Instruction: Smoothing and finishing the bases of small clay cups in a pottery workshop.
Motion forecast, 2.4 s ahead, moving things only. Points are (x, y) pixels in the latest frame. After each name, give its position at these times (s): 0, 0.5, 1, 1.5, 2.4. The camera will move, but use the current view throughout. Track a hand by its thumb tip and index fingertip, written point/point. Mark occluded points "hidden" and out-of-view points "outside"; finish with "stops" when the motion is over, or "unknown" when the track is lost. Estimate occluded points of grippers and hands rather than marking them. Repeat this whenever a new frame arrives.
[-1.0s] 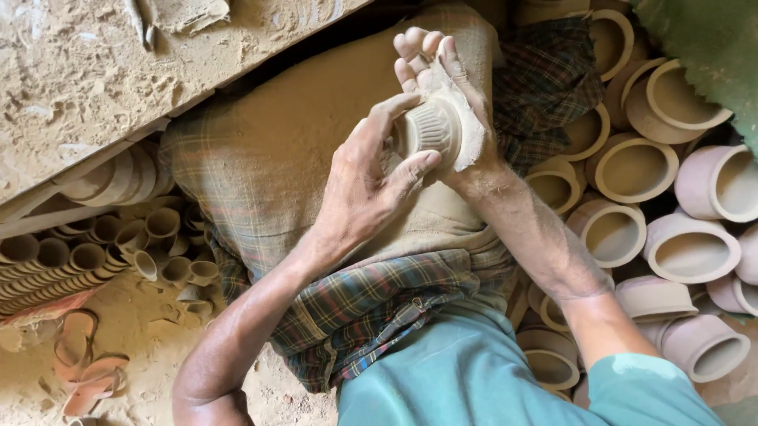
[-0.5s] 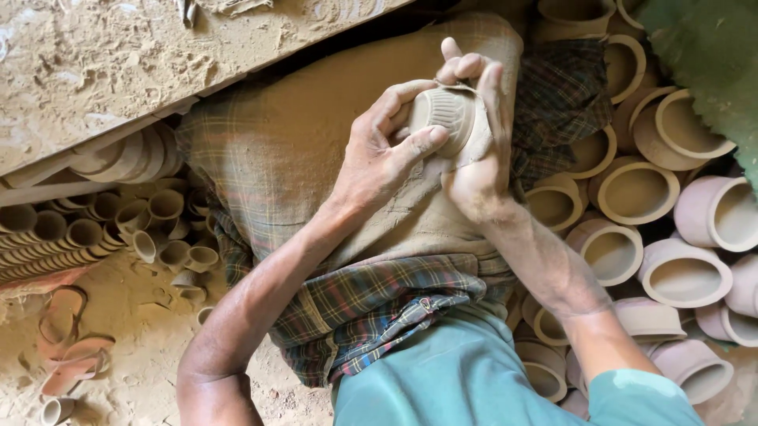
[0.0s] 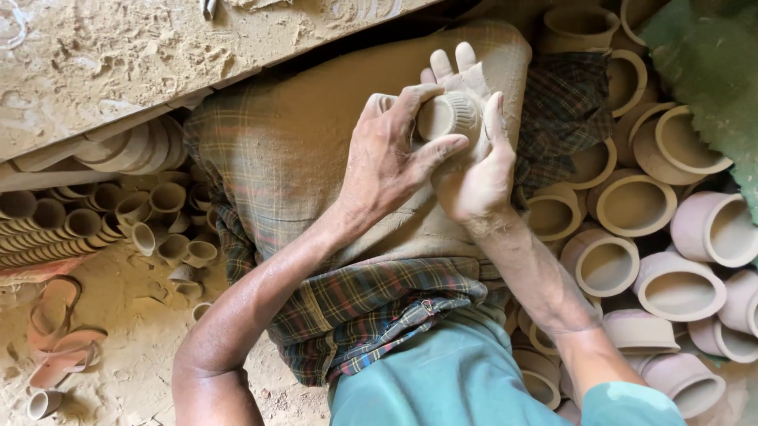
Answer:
small ribbed clay cup: (448, 121) (471, 135) (420, 197) hidden hidden
dusty piece of sandpaper: (471, 149) (453, 169) (424, 166) (411, 166) (412, 171)
left hand: (462, 142)/(439, 86) (406, 111)/(408, 50) (367, 103)/(364, 12) (375, 107)/(367, 6) (378, 102)/(375, 6)
right hand: (506, 92)/(463, 48) (511, 98)/(477, 68) (404, 183)/(384, 129) (398, 180)/(379, 129) (396, 183)/(379, 124)

